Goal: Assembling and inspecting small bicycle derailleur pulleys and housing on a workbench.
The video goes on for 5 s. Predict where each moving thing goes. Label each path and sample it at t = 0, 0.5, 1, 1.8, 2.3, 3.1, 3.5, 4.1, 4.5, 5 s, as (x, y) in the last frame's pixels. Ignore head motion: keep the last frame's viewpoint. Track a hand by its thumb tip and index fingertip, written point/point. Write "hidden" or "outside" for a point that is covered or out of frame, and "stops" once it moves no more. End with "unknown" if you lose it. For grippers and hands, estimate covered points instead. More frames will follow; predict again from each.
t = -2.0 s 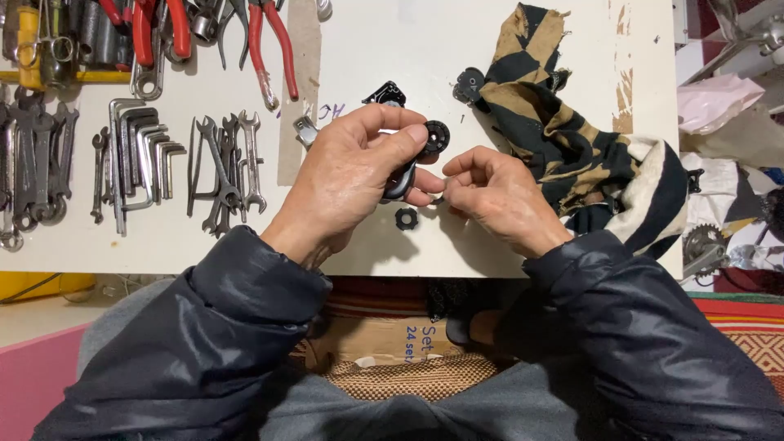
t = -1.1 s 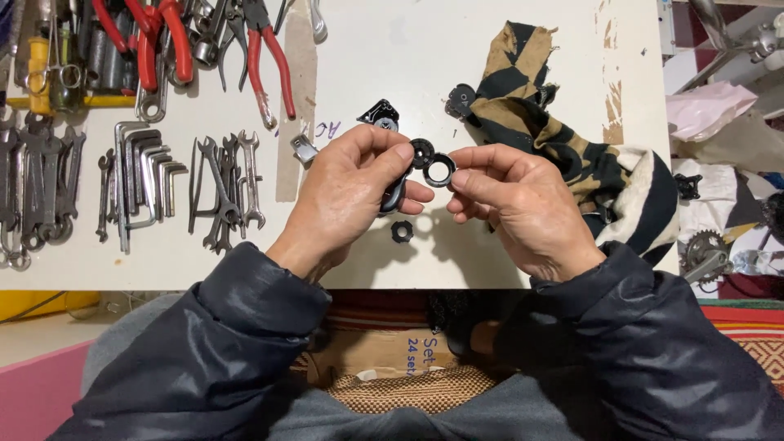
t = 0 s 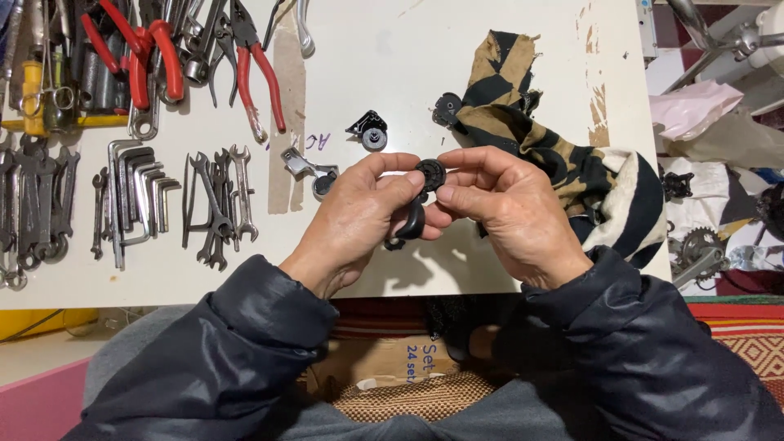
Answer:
black lever with round ratchet head: (420, 195) (418, 190) (423, 182) (427, 188) (427, 191) (420, 191) (419, 188) (422, 189) (431, 191) (440, 192)
left hand: (411, 180)/(421, 166) (410, 177)/(421, 157) (415, 181)/(422, 159) (412, 166)/(424, 169) (418, 169)/(427, 180) (409, 153)/(434, 165) (407, 152)/(428, 170) (408, 154)/(433, 166) (420, 168)/(434, 164) (419, 176)/(434, 167)
right hand: (448, 193)/(440, 162) (437, 207)/(438, 163) (425, 224)/(437, 166) (437, 224)/(436, 212) (440, 226)/(439, 211) (439, 220)/(439, 209) (441, 219)/(444, 209) (438, 216)/(440, 204) (444, 210)/(447, 195) (449, 209)/(447, 190)

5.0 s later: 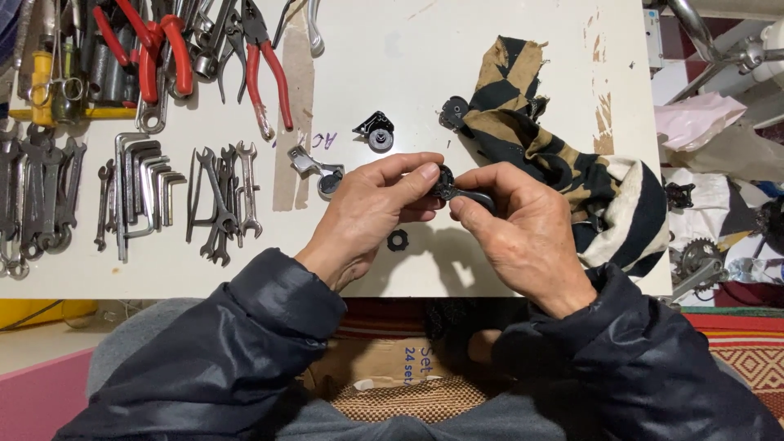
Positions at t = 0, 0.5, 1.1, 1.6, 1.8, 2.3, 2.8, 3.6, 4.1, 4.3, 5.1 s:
black lever with round ratchet head: (453, 190) (453, 200) (449, 223) (457, 220) (466, 222) stops
dark toothed washer: (397, 240) (397, 240) (397, 240) (397, 240) (397, 240) (397, 240) (397, 240) (409, 241) (439, 235) (445, 237) (448, 240)
left hand: (430, 173)/(443, 165) (431, 189)/(440, 175) (435, 232)/(436, 201) (449, 233)/(446, 200) (457, 236)/(453, 202) (459, 236)/(448, 211) (392, 216)/(393, 202) (399, 244)/(398, 234) (426, 235)/(432, 227) (428, 236)/(437, 231) (434, 238)/(440, 231)
right hand: (458, 207)/(456, 189) (458, 214)/(459, 197) (462, 236)/(457, 220) (479, 213)/(465, 207) (501, 197)/(492, 183) (528, 186)/(526, 173) (526, 184)/(525, 167) (482, 200)/(484, 184) (461, 233)/(455, 210) (459, 237)/(449, 237) (468, 235)/(450, 234)

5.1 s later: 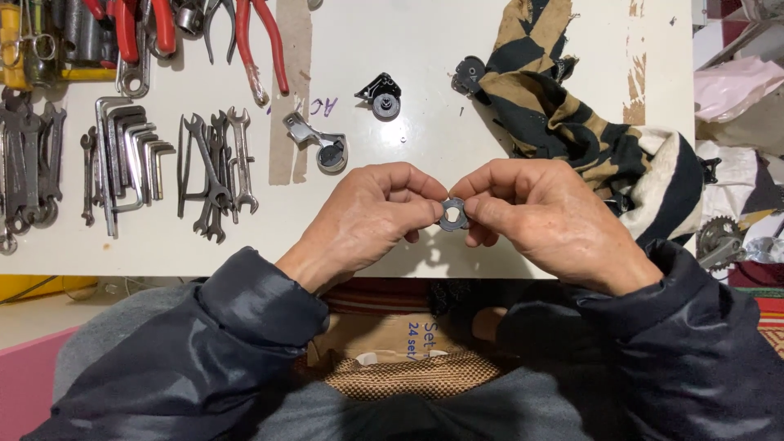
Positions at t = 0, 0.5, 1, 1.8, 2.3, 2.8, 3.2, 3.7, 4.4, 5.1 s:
dark toothed washer: (452, 214) (450, 214) (451, 210) (444, 211) (446, 207) (432, 224) (420, 229) (413, 235) stops
left hand: (436, 212)/(444, 205) (435, 210)/(441, 199) (437, 213)/(443, 200) (439, 225)/(448, 209) (373, 148)/(384, 128) (348, 149)/(351, 151) (356, 206)/(357, 195) (355, 205)/(354, 198) (328, 189)/(327, 179) (291, 141)/(310, 113)
right hand: (474, 209)/(454, 208) (471, 208)/(450, 203) (468, 215)/(456, 206) (468, 214)/(453, 193) (471, 215)/(456, 198) (457, 222)/(443, 214) (439, 224)/(426, 220) (420, 215)/(419, 208) (384, 197)/(378, 186) (406, 106)/(408, 89)

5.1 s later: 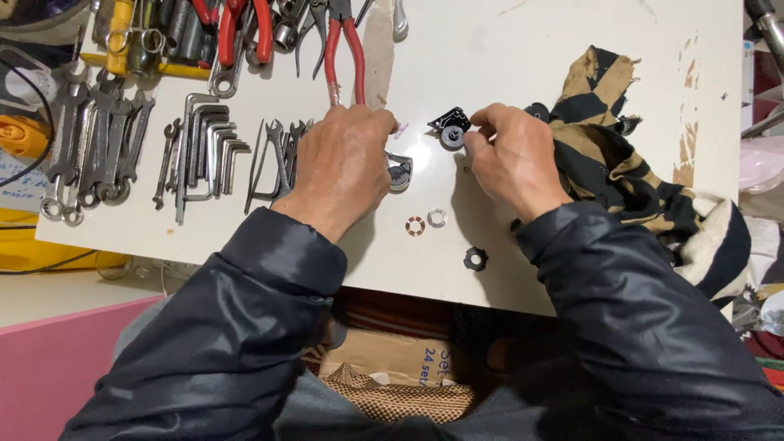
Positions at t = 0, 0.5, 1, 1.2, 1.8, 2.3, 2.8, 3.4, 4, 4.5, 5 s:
silver lever with round housing: (397, 169) (398, 174) (406, 178) (411, 177) (415, 177) (417, 176) (413, 178) (409, 175) (425, 185) (429, 185) (433, 186)
black bracket with grey pulley wheel: (451, 129) (448, 135) (454, 141) (455, 142) (468, 137) (467, 135) (484, 117) (480, 147) (493, 158) (493, 158) (497, 166)
left hand: (366, 152)/(389, 128) (372, 147)/(385, 142) (373, 166)/(375, 156) (382, 176)/(375, 162) (393, 188)/(385, 171) (396, 186)/(391, 173) (394, 186)/(388, 174) (388, 182)/(384, 178) (392, 186)/(382, 181) (450, 160)/(443, 158) (470, 162)/(483, 154)
right hand: (473, 136)/(476, 120) (467, 129)/(470, 126) (478, 137)/(482, 139) (481, 139)/(483, 141) (490, 136)/(493, 135) (484, 139)/(488, 137) (504, 128)/(512, 119) (510, 136)/(499, 132) (523, 284)/(515, 268) (519, 276)/(519, 271) (506, 277)/(516, 273)

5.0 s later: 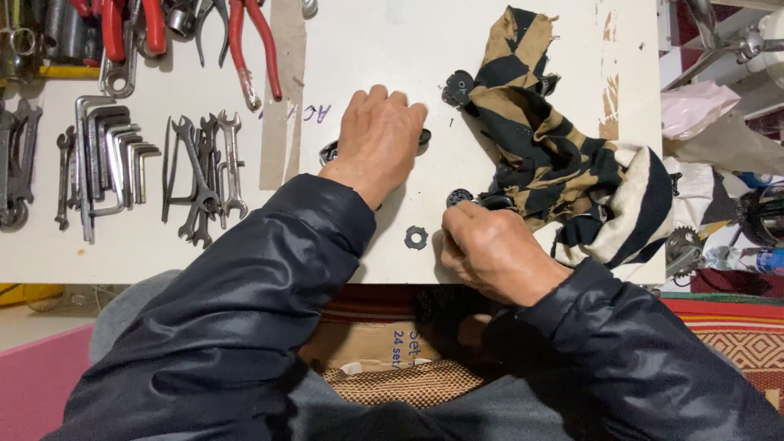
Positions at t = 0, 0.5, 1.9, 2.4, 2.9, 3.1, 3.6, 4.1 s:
black bracket with grey pulley wheel: (424, 138) (459, 144) (468, 171) stops
left hand: (398, 137)/(409, 128) (462, 170)/(460, 141) (467, 201)/(470, 167) (468, 206)/(475, 170) (473, 201)/(482, 178) stops
right hand: (446, 244)/(454, 238) (497, 161)/(486, 153) (477, 180)/(485, 151) (479, 186)/(487, 154) (490, 177)/(493, 156) (493, 176)/(495, 158) (492, 180)/(495, 160) (488, 182)/(491, 159)

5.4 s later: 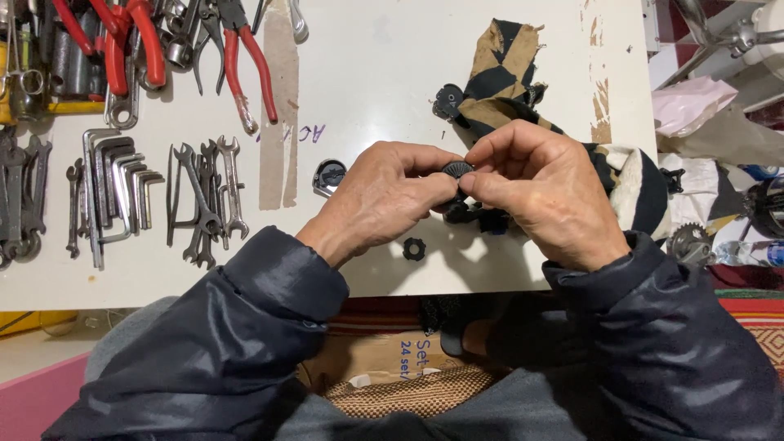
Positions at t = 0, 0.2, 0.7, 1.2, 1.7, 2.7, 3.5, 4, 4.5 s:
left hand: (447, 185)/(464, 182) (450, 180)/(465, 176) (447, 169)/(469, 168) (447, 170)/(470, 166) (447, 175)/(466, 167) (447, 173)/(466, 161) stops
right hand: (470, 186)/(470, 163) (470, 182)/(476, 169) (469, 178)/(474, 161) (473, 172)/(475, 155) (473, 167)/(475, 165) (473, 175)/(472, 170) (480, 165)/(480, 162) (475, 171)/(479, 163) (477, 172)/(468, 162)

